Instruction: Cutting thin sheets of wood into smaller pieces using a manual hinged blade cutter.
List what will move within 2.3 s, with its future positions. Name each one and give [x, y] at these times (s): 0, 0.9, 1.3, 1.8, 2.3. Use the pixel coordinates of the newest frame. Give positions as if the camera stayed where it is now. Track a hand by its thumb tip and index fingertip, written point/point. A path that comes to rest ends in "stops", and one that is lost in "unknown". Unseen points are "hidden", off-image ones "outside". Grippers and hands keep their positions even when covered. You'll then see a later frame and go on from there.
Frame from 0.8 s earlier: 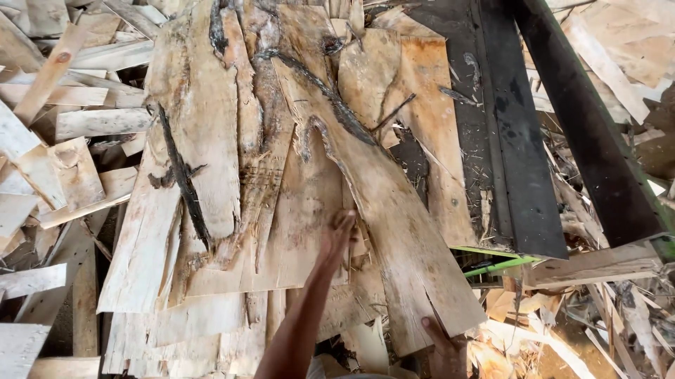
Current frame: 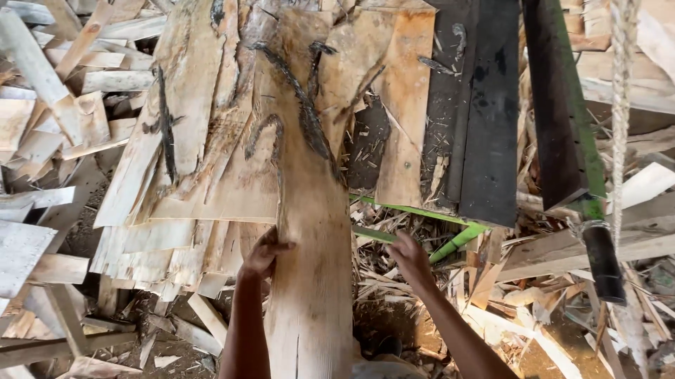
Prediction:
long bark-edged wood veneer sheet: [312, 211] [310, 186] [313, 161] [370, 135] [453, 106]
dark bark strip: hidden [341, 138] [369, 225] [459, 174] [604, 118]
left hand: [290, 249]/[291, 224] [277, 261]/[278, 241] [284, 219]/[284, 199] [331, 199]/[334, 174] [408, 163]/[414, 151]
right hand: [386, 247]/[396, 233] [349, 178]/[353, 172] [367, 270]/[370, 252] [444, 188]/[450, 184] [573, 128]/[642, 125]

